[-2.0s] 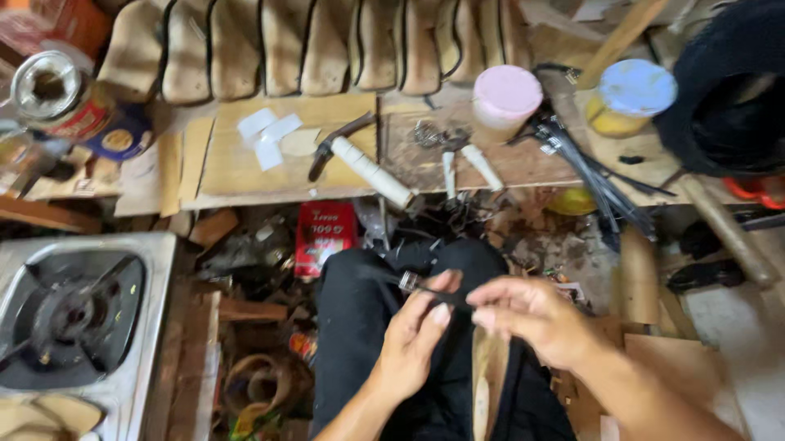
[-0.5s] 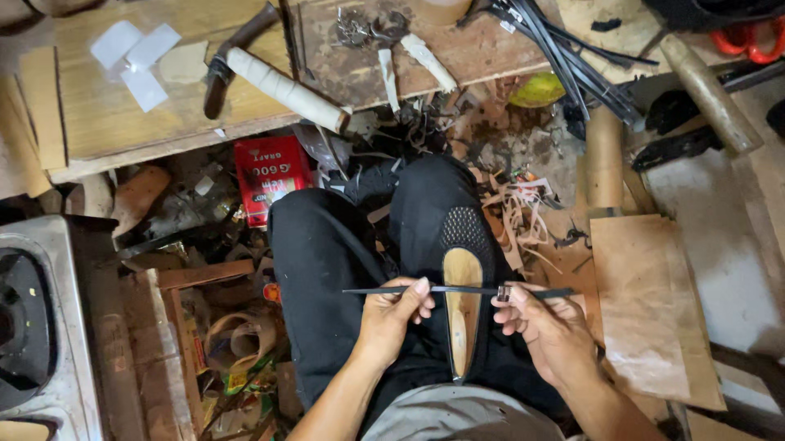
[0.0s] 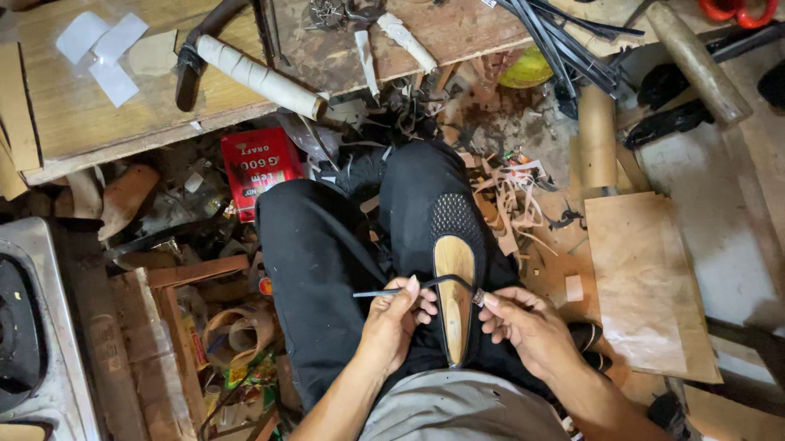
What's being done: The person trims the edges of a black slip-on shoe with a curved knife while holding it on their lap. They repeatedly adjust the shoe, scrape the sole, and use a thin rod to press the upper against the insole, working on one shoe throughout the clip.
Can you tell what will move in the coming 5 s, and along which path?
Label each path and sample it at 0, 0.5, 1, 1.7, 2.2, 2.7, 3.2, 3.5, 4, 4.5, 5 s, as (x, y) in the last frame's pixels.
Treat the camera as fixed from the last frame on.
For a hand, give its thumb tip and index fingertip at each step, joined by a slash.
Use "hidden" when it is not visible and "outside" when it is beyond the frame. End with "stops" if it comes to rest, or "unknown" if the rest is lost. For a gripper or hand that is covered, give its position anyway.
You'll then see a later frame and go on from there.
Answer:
black mesh shoe on wooden last: (456, 277) (452, 277) (415, 297) (399, 308) (388, 318) (390, 320) (384, 321) (398, 268) (450, 257) (459, 274) (474, 283)
thin black strap with buckle: (451, 278) (444, 281) (407, 323) (390, 341) (377, 364) (374, 363) (366, 356) (401, 297) (441, 275) (451, 297) (455, 324)
left hand: (411, 284)/(420, 293) (420, 283)/(424, 292) (393, 298)/(396, 305) (394, 314)/(405, 299) (371, 309)/(393, 301) (366, 306)/(391, 302) (370, 304)/(405, 307) (368, 274)/(382, 280) (423, 277)/(426, 282) (429, 294)/(429, 259) (443, 331)/(429, 280)
right hand: (495, 300)/(488, 300) (481, 301)/(478, 298) (441, 333)/(457, 329) (444, 353)/(448, 346) (439, 350)/(438, 334) (428, 358)/(431, 344) (426, 355)/(433, 336) (455, 307)/(454, 274) (474, 271)/(469, 231) (492, 300)/(470, 247) (507, 319)/(480, 263)

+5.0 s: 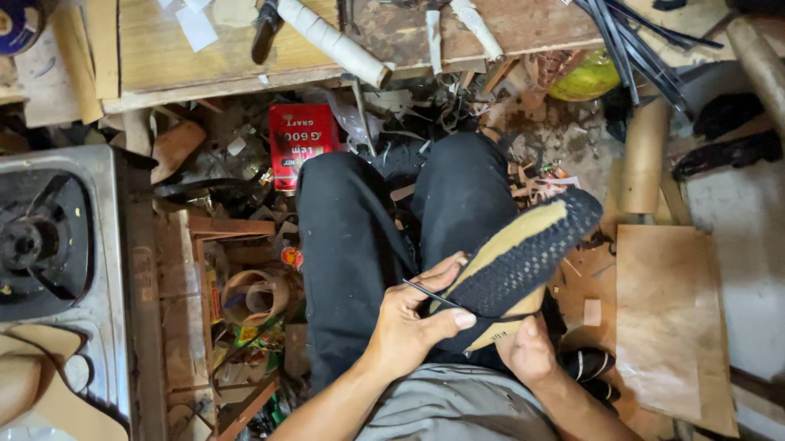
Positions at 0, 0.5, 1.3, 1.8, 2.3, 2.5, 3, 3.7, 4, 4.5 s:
black mesh shoe on wooden last: (513, 269) (432, 247) (394, 265) (390, 267) (393, 267) (395, 259) (394, 264) (395, 269) (395, 262) (423, 250)
left hand: (467, 319)/(461, 268) (399, 284)/(387, 229) (398, 292)/(367, 204) (396, 284)/(377, 239) (398, 285)/(383, 250) (404, 282)/(386, 245) (403, 287)/(385, 247) (407, 288)/(387, 250) (405, 285)/(378, 259) (402, 278)/(379, 259)
right hand: (532, 319)/(510, 263) (453, 298)/(451, 270) (392, 248)/(392, 243) (386, 263)/(384, 258) (396, 273)/(384, 263) (411, 267)/(386, 258) (399, 267)/(399, 261) (398, 270)/(407, 259) (396, 264)/(413, 246) (411, 228)/(419, 218)

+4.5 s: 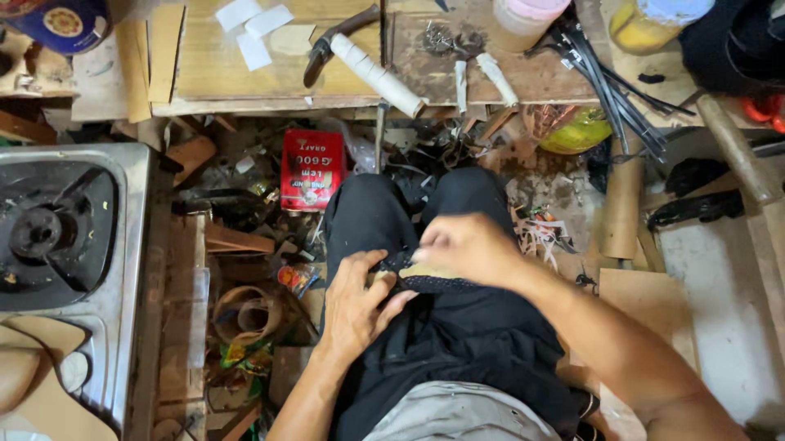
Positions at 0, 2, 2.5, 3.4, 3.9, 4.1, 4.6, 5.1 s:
black mesh shoe on wooden last: (432, 272) (435, 252) (433, 252) (422, 255) (436, 249) (438, 247) (436, 247) (432, 248)
red-handled scissors: (763, 110) (717, 225) (485, 253) (460, 250) (582, 112) (604, 77) (629, 25) outside
left hand: (411, 298)/(391, 277) (405, 275)/(390, 254) (405, 276)/(392, 258) (409, 279)/(392, 263) (410, 277)/(392, 255) stops
right hand: (421, 252)/(429, 243) (669, 239)/(693, 223) (505, 275)/(496, 244) (492, 258)/(485, 238) (564, 146)/(578, 137) (586, 109)/(596, 97) (609, 65)/(634, 47) (604, 48)/(626, 26)

